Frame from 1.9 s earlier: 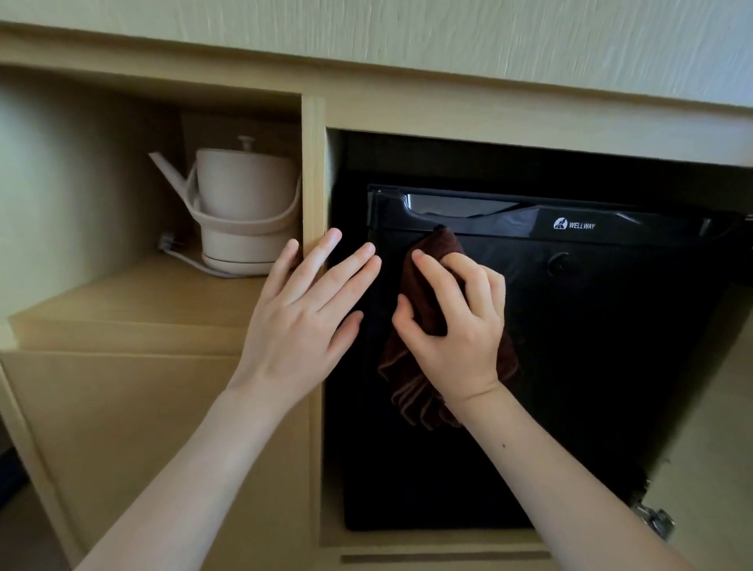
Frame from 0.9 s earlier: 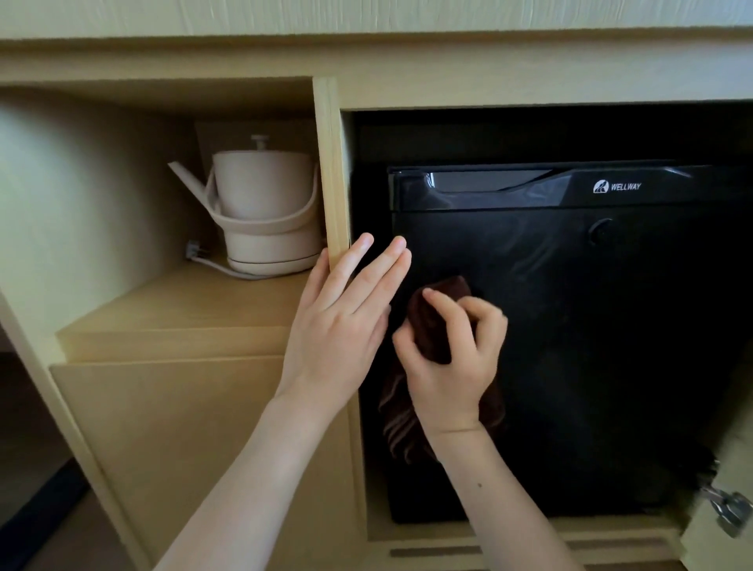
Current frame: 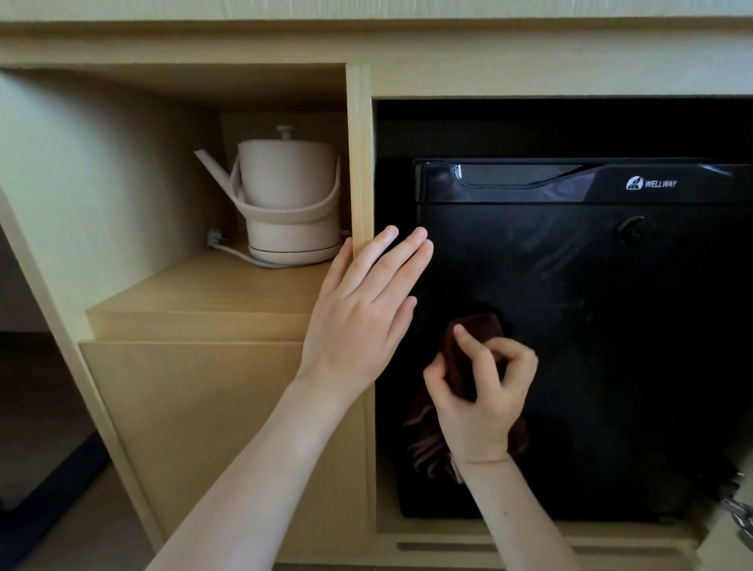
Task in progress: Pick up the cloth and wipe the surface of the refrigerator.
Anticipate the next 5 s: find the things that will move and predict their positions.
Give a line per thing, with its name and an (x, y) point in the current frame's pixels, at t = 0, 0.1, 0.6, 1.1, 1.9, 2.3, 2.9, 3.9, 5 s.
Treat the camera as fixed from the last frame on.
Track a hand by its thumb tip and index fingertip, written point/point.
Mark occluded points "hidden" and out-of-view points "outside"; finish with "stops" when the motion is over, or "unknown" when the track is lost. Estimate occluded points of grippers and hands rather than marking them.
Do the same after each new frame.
dark brown cloth: (461, 389) (465, 386) (469, 418) (449, 430) (451, 353) (436, 441) (432, 449) (435, 486) (510, 438)
left hand: (407, 290)/(420, 237) (412, 291)/(421, 237) (428, 292)/(424, 239) (426, 292)/(422, 239) (384, 285)/(344, 214) (381, 308)/(350, 251) (380, 322)/(347, 266) (441, 328)/(445, 264) (460, 322)/(462, 256)
right hand: (443, 346)/(458, 323) (440, 344)/(456, 323) (449, 379)/(470, 361) (431, 387)/(449, 368) (428, 313)/(449, 300) (417, 409)/(437, 398) (413, 420)/(436, 407) (480, 448)/(500, 449) (569, 389)/(584, 391)

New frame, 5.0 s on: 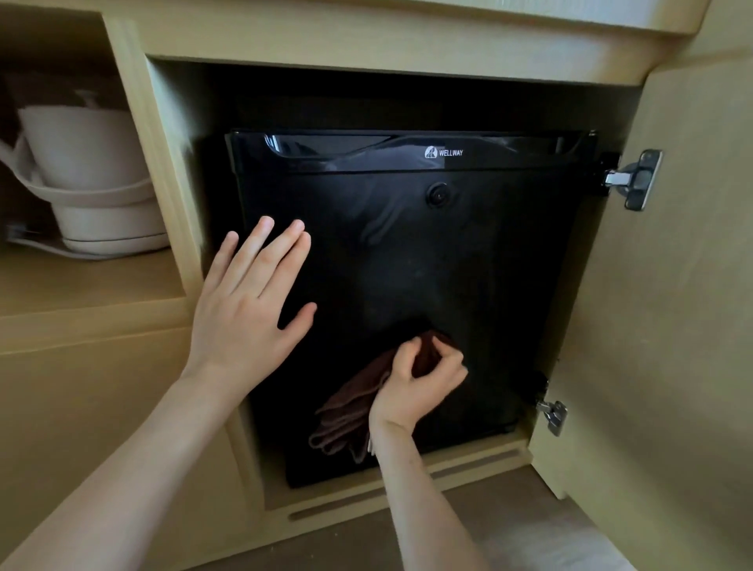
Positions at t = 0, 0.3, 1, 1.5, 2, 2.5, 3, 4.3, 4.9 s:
dark brown cloth: (371, 391) (398, 362) (436, 387) (470, 422) (426, 443) (328, 470) (280, 473) (407, 414) (384, 564)
left hand: (305, 292)/(294, 227) (340, 297)/(340, 235) (372, 319)/(372, 263) (390, 329)/(392, 279) (373, 334)/(379, 284) (319, 346)/(328, 291) (306, 352)/(317, 300) (306, 317)/(320, 279) (323, 526)/(320, 504)
right hand: (415, 339)/(427, 338) (415, 305)/(426, 305) (466, 341)/(475, 341) (521, 381)/(525, 384) (486, 406)/(492, 410) (392, 429)/(396, 437) (345, 430)/(349, 439) (418, 365)/(424, 357) (376, 513)/(378, 488)

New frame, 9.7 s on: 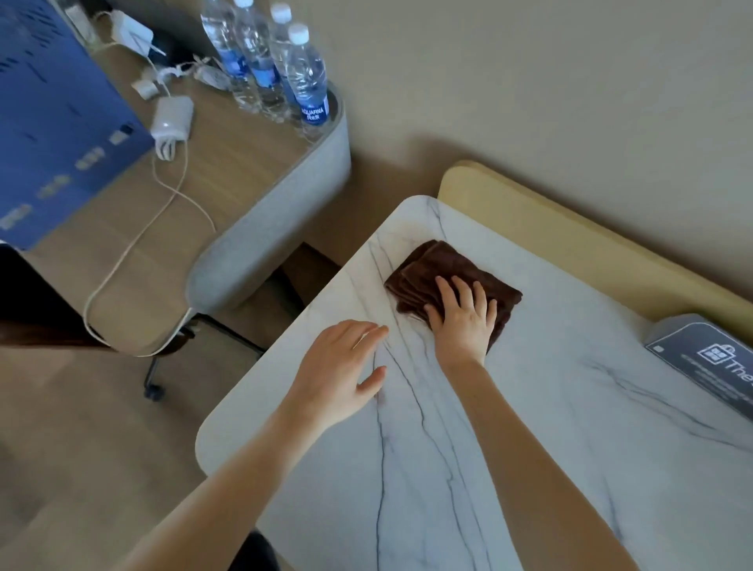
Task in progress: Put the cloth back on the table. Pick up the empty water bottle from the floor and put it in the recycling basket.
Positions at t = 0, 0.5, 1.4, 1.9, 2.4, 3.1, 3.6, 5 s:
dark brown cloth: (452, 290) (472, 245) (456, 254) stops
left hand: (381, 368)/(381, 332) (402, 359)/(398, 318) outside/(251, 536) outside outside outside outside outside
right hand: (432, 304)/(444, 279) (452, 256)/(466, 234) outside/(320, 567) outside outside outside outside outside

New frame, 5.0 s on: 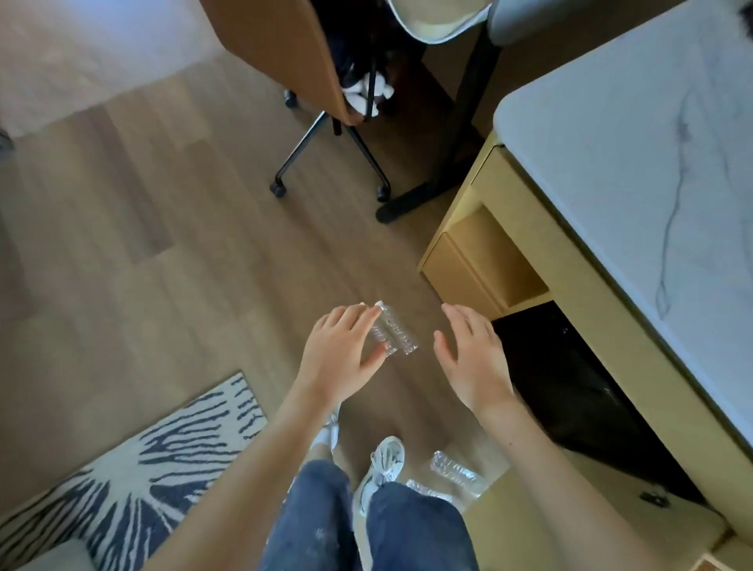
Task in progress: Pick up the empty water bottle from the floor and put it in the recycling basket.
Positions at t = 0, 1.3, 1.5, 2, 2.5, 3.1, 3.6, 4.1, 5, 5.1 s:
empty clear plastic bottle: (379, 333) (374, 328) (373, 326) (368, 283) (419, 264) (475, 387) (583, 333) outside hidden hidden
empty clear plastic bottle: (397, 328) (395, 323) (394, 320) (418, 299) (580, 296) (633, 398) outside outside hidden hidden
left hand: (381, 343)/(375, 311) (384, 333)/(371, 335) (381, 333)/(370, 333) (379, 310)/(362, 290) (432, 366)/(378, 278) (465, 464)/(433, 402) (518, 431)/(542, 310) outside unknown
right hand: (441, 335)/(449, 309) (396, 334)/(399, 317) (394, 333)/(400, 314) (410, 321)/(431, 291) (543, 366)/(673, 300) (578, 470)/(656, 415) (651, 535)/outside outside unknown

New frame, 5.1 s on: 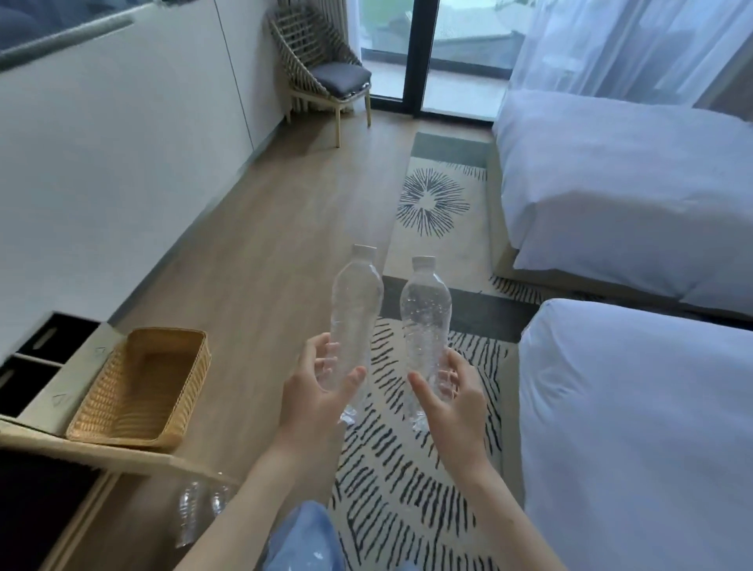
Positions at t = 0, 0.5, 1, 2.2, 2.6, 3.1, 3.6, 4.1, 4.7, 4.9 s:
empty clear plastic bottle: (354, 332) (327, 195) (281, 135) (68, 240) (0, 257) (35, 338) (103, 402) (135, 423) stops
empty clear plastic bottle: (425, 340) (381, 198) (323, 132) (103, 193) (37, 218) (57, 302) (116, 375) (145, 400) stops
left hand: (364, 369)/(335, 337) (334, 219)/(317, 199) (293, 153)/(274, 139) (100, 236)/(70, 251) (33, 255)/outside (54, 327)/(39, 345) (113, 393)/(105, 408) (145, 416)/(137, 431) stops
right hand: (408, 372)/(440, 348) (367, 213)/(394, 205) (321, 147)/(334, 138) (121, 204)/(115, 196) (56, 230)/(49, 219) (67, 306)/(68, 302) (120, 377)/(124, 370) (148, 403)/(152, 395) stops

